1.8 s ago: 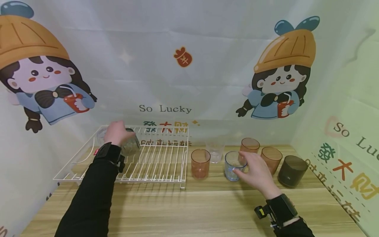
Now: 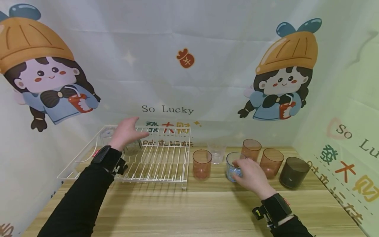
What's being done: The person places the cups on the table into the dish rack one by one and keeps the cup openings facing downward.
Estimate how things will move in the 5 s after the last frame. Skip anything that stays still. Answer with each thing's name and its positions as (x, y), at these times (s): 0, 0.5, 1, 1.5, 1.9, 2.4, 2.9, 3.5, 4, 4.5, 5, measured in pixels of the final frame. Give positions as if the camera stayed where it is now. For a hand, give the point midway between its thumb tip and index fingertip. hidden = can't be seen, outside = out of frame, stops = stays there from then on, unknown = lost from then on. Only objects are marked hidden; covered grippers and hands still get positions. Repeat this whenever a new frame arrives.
clear blue glass: (235, 167) (235, 168) (234, 167) (235, 164) (233, 159) (232, 151) (228, 145) (222, 139) (216, 139) (211, 138) (208, 137)
left hand: (142, 124) (148, 126) (154, 126) (160, 126) (163, 126) (167, 127) (174, 132) (183, 134) (188, 136) (191, 137) (194, 138)
right hand: (225, 166) (225, 167) (228, 165) (230, 162) (231, 158) (231, 152) (228, 148) (225, 144) (219, 144) (216, 143) (214, 144)

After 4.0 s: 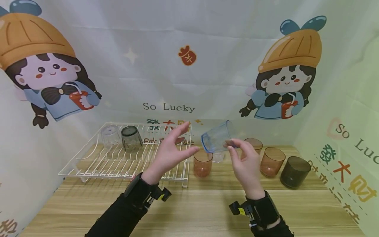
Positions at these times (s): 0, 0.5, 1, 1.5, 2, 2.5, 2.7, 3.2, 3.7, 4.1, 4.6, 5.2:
clear blue glass: (217, 138) (213, 136) (210, 136) (210, 135) (208, 135) (208, 135) (207, 135) (204, 135) (201, 134) (197, 133) (192, 130) (184, 130)
left hand: (189, 134) (192, 135) (195, 136) (195, 135) (195, 135) (192, 134) (191, 134) (189, 135) (186, 133) (182, 131) (177, 129) (171, 127)
right hand: (221, 143) (217, 142) (216, 142) (217, 142) (215, 141) (216, 140) (217, 139) (220, 140) (223, 140) (224, 141) (227, 143) (231, 144)

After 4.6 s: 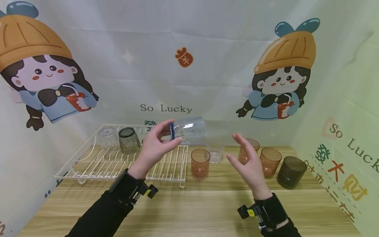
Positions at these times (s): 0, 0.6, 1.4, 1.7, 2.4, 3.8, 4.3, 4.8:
clear blue glass: (189, 131) (181, 130) (172, 131) (169, 128) (165, 129) (152, 134) (151, 137) (151, 138)
left hand: (174, 130) (168, 128) (161, 124) (160, 122) (158, 121) (148, 125) (147, 129) (148, 132)
right hand: (224, 143) (227, 144) (231, 149) (233, 150) (236, 153) (240, 153) (243, 149) (244, 149)

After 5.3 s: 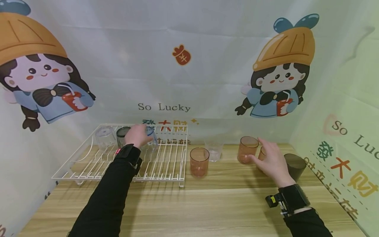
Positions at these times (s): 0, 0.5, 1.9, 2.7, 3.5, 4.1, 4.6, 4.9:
tall dark tumbler: (294, 167) (294, 167) (294, 167) (286, 169) (289, 169) (296, 162) (291, 156) (288, 151)
left hand: (147, 131) (149, 125) (148, 123) (150, 124) (158, 126) (162, 128) (166, 130) (167, 131)
right hand: (245, 145) (254, 145) (271, 160) (273, 162) (281, 162) (287, 158) (281, 152) (278, 149)

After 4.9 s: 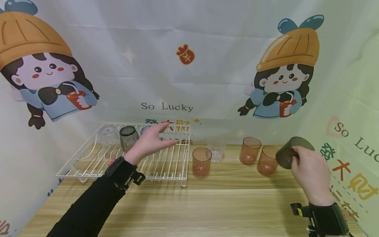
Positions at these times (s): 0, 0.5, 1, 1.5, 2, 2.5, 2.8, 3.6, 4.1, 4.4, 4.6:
tall dark tumbler: (293, 152) (280, 145) (264, 143) (252, 141) (239, 140) (228, 140) (221, 141) (211, 140) (210, 139) (208, 138) (206, 138)
left hand: (170, 131) (174, 133) (178, 135) (181, 138) (185, 138) (187, 138) (189, 139) (192, 139) (194, 138) (192, 137) (191, 137)
right hand: (281, 150) (271, 145) (258, 143) (247, 143) (238, 142) (229, 142) (223, 143) (217, 144) stops

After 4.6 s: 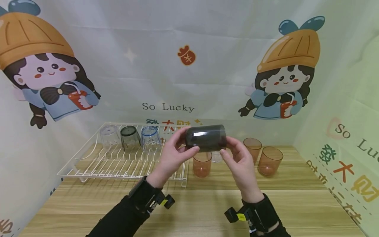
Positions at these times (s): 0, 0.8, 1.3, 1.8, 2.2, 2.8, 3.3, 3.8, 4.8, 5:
tall dark tumbler: (206, 138) (198, 134) (193, 131) (187, 123) (184, 117) (179, 116) (177, 121) (175, 126) (171, 133) (171, 135)
left hand: (191, 137) (184, 132) (179, 128) (173, 120) (173, 114) (169, 112) (169, 115) (168, 119) (167, 125) (168, 127)
right hand: (216, 143) (220, 141) (224, 143) (230, 145) (232, 145) (236, 147) (237, 149) (237, 151) stops

